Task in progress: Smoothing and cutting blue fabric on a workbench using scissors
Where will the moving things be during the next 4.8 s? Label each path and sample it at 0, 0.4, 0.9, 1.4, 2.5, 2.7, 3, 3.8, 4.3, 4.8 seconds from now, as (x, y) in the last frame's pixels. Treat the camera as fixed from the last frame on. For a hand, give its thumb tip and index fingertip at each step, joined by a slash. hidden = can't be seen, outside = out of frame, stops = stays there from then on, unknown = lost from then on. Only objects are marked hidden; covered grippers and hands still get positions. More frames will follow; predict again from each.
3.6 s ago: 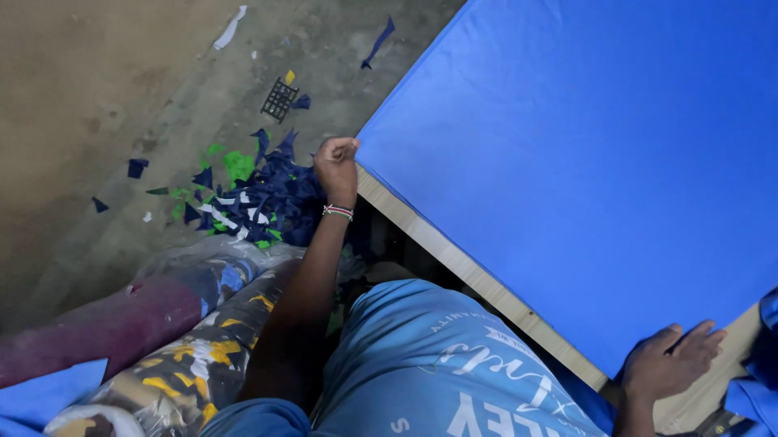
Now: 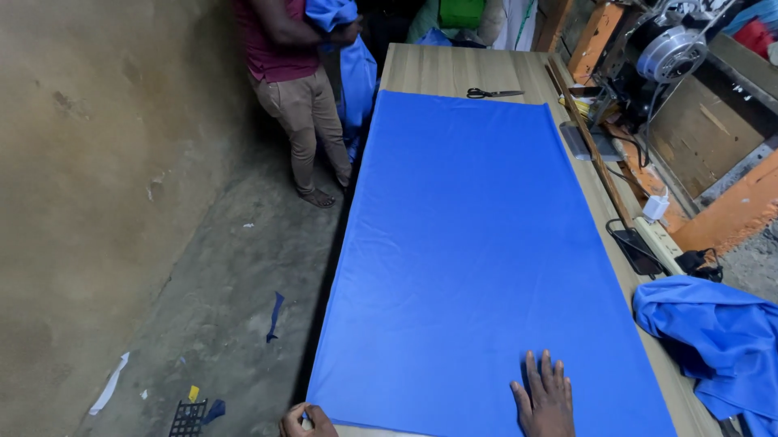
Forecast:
long blue fabric piece: (350, 61) (350, 61) (350, 61) (350, 61) (253, 337) (221, 365) (203, 358) (257, 342) (249, 319) (226, 241)
left hand: (302, 408)/(308, 410) (299, 399)/(305, 403) (301, 407)/(300, 405) (260, 368)/(262, 361) outside outside unknown
right hand: (514, 384)/(529, 353) (509, 396)/(520, 366) (440, 390)/(442, 354) (446, 366)/(442, 339) outside/(306, 412) outside outside outside outside outside

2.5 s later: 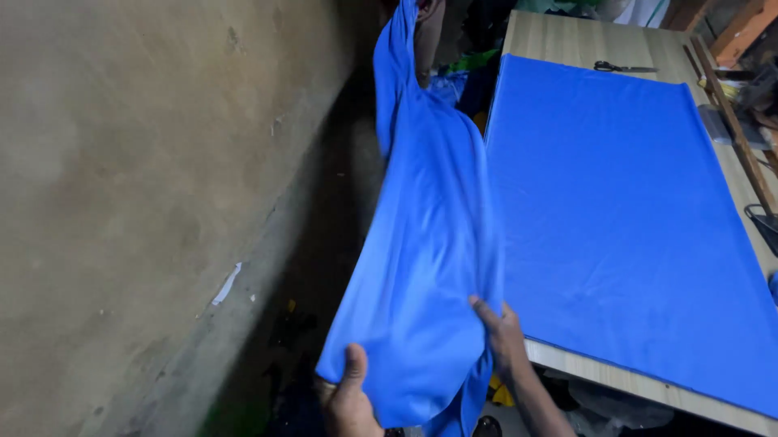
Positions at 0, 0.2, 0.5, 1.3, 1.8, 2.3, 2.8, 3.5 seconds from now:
long blue fabric piece: (425, 231) (398, 249) (355, 255) (417, 241) (418, 219) (403, 153) (425, 191) (438, 218)
left hand: (354, 349)/(335, 334) (330, 362)/(306, 341) unknown
right hand: (473, 297)/(473, 292) (477, 385)/(473, 377) (500, 417)/(498, 408) (611, 360)/(599, 366) (483, 357)/(481, 372) (440, 326)/(454, 340) (458, 319)/(448, 309) (525, 321)/(514, 321)

